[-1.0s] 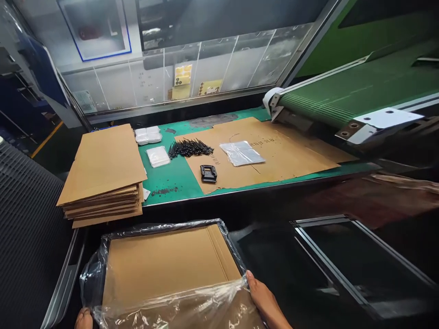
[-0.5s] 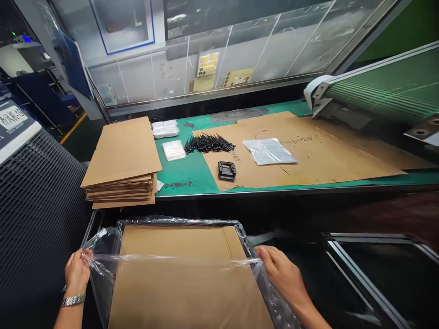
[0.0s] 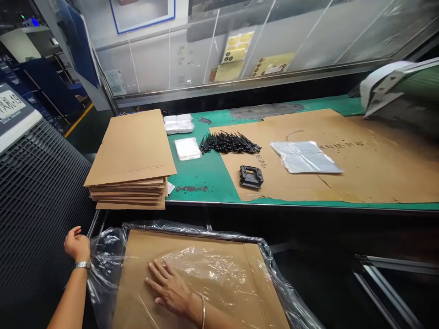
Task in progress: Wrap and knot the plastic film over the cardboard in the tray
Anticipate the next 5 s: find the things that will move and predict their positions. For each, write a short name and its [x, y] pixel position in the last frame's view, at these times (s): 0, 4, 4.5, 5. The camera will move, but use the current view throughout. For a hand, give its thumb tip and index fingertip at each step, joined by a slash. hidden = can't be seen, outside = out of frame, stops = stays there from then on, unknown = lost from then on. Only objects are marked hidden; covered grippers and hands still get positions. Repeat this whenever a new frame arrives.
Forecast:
clear plastic film: [192, 279] [203, 275] [194, 288] [207, 304]
right hand: [154, 306]/[146, 281] [295, 225]/[288, 226] outside [186, 302]/[176, 279]

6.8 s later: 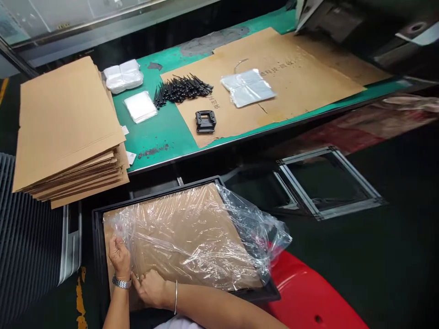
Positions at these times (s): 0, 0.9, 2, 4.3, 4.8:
clear plastic film: [192, 239] [184, 249] [181, 250] [188, 248] [187, 245]
left hand: [120, 238]/[123, 236] [151, 244]/[151, 237] [132, 234]/[146, 238] [185, 248]/[188, 238] [183, 248]/[188, 238]
right hand: [142, 294]/[133, 278] [237, 262]/[245, 255] [210, 237]/[209, 241] [270, 223]/[274, 233] unknown

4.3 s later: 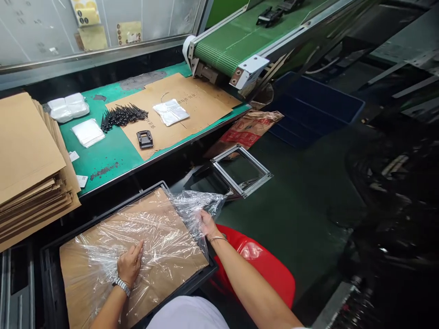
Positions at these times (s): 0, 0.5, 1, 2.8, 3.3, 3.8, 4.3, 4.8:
clear plastic film: [141, 249] [141, 247] [133, 252] [123, 255] [122, 255] [123, 254] stops
left hand: [139, 250]/[142, 240] [138, 251]/[142, 241] [138, 252]/[141, 241] [117, 248]/[122, 249] [129, 256]/[128, 238] [124, 245]/[122, 232] [125, 245]/[118, 231] [127, 251]/[127, 250]

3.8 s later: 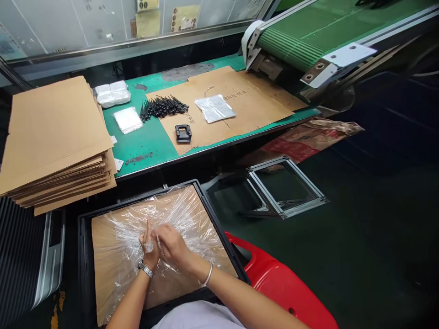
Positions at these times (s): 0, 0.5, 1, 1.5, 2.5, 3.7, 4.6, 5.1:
left hand: [153, 234]/[151, 221] [156, 234]/[148, 218] [159, 240]/[157, 239] [152, 239]/[159, 238] [152, 249]/[153, 256] [158, 232]/[160, 239] [160, 232]/[158, 231] [157, 231]/[159, 229]
right hand: [155, 239]/[149, 232] [151, 223]/[154, 228] [161, 252]/[159, 255] [157, 233]/[153, 232] [165, 228]/[164, 231] [155, 229]/[156, 233] [161, 233]/[160, 234] [160, 231]/[159, 234]

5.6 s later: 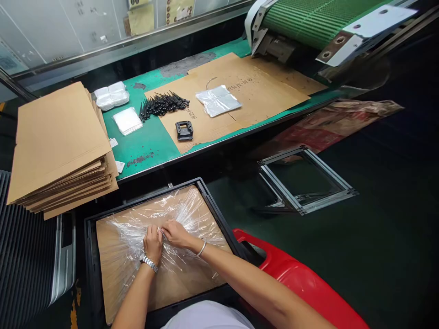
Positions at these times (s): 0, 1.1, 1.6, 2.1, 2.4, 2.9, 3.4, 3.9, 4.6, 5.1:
clear plastic film: [160, 238] [157, 239] [159, 239] [160, 242] [161, 245] [164, 251] [164, 253] [161, 254] stops
left hand: [157, 229]/[160, 233] [154, 232]/[156, 237] [154, 241]/[159, 244] [162, 250]/[158, 243] [160, 253]/[156, 237] [151, 240]/[143, 226] [123, 272]/[113, 259] [179, 261]/[187, 246] [195, 254]/[197, 237] [195, 253]/[196, 236]
right hand: [163, 230]/[164, 234] [160, 229]/[156, 229] [165, 231]/[164, 230] [171, 236]/[167, 225] [195, 237]/[191, 221] [181, 212]/[176, 199] [187, 203]/[180, 197] [203, 233]/[201, 234] [204, 226]/[201, 224] [215, 234]/[214, 238]

